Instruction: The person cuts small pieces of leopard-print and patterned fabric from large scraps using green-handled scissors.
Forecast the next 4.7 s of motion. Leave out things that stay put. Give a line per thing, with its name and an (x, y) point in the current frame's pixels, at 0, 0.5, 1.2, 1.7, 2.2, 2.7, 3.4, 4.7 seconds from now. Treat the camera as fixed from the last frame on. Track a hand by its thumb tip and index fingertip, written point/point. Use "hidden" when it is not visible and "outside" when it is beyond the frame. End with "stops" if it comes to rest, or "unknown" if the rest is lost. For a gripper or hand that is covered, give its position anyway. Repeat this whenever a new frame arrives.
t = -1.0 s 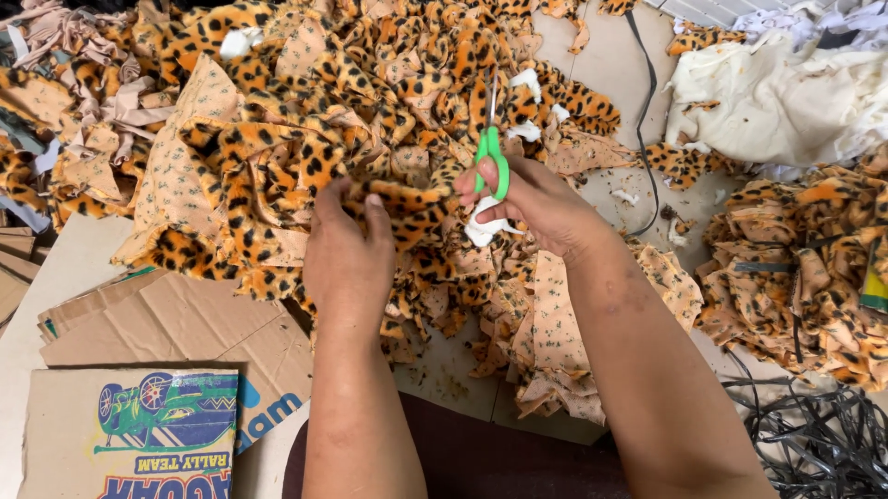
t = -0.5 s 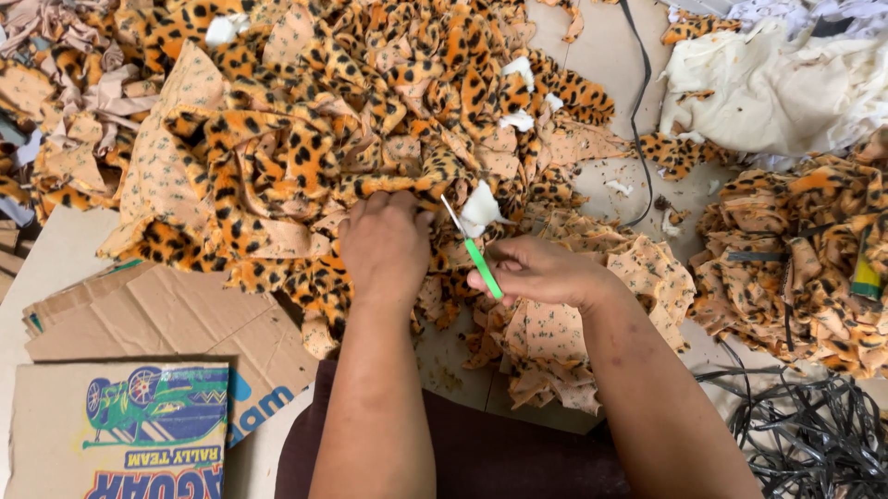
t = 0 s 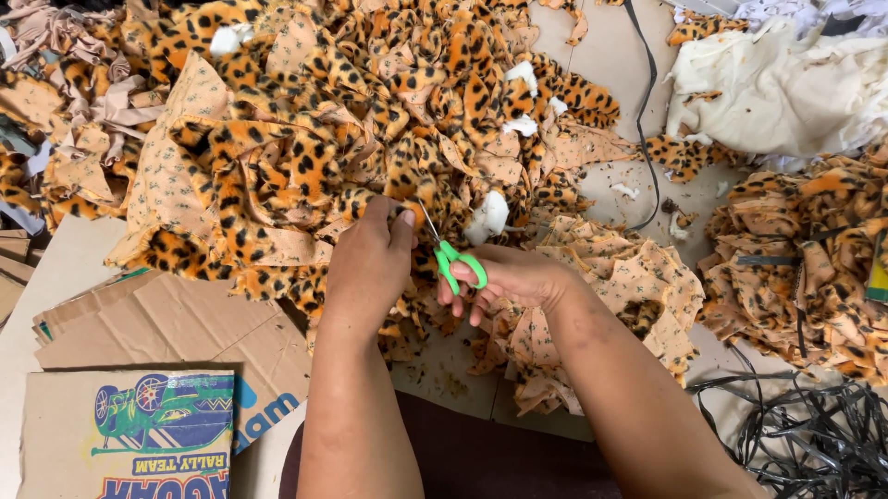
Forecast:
green-handled scissors: (444, 251) (440, 239) (437, 245) (449, 242) (771, 285) (863, 426) (788, 317) (782, 368)
small leopard-print fabric piece: (404, 205) (404, 201) (400, 202) (400, 194) (438, 219) (711, 428) (660, 374) (701, 372)
left hand: (405, 215)/(403, 213) (402, 211)/(406, 204) (397, 214)/(409, 213) (391, 203)/(393, 198) (400, 179)/(421, 169) (692, 350)/(722, 346) (665, 383)/(658, 363) (661, 348)/(645, 314)
right hand: (444, 265)/(448, 301) (439, 263)/(440, 283) (436, 277)/(446, 291) (449, 265)/(447, 290) (763, 349)/(685, 316) (805, 453)/(819, 397) (746, 346)/(745, 331) (773, 389)/(827, 373)

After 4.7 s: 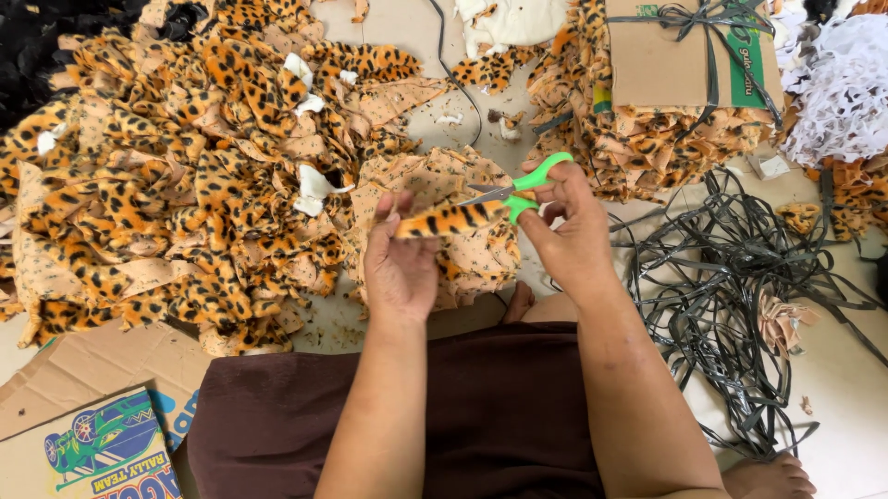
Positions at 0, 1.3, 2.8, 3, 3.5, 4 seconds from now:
green-handled scissors: (511, 191) (414, 136) (409, 137) (426, 157) (464, 175) (436, 201)
small leopard-print fabric piece: (448, 220) (393, 199) (395, 203) (404, 212) (403, 206) (403, 196)
left hand: (398, 214)/(391, 195) (374, 239)/(372, 226) (379, 250)/(378, 237) (412, 264)/(407, 253) (411, 245)/(416, 209) (419, 222)/(418, 182)
right hand: (520, 211)/(534, 179) (437, 153)/(434, 109) (432, 153)/(420, 122) (451, 172)/(443, 139) (435, 197)/(435, 166) (427, 222)/(433, 185)

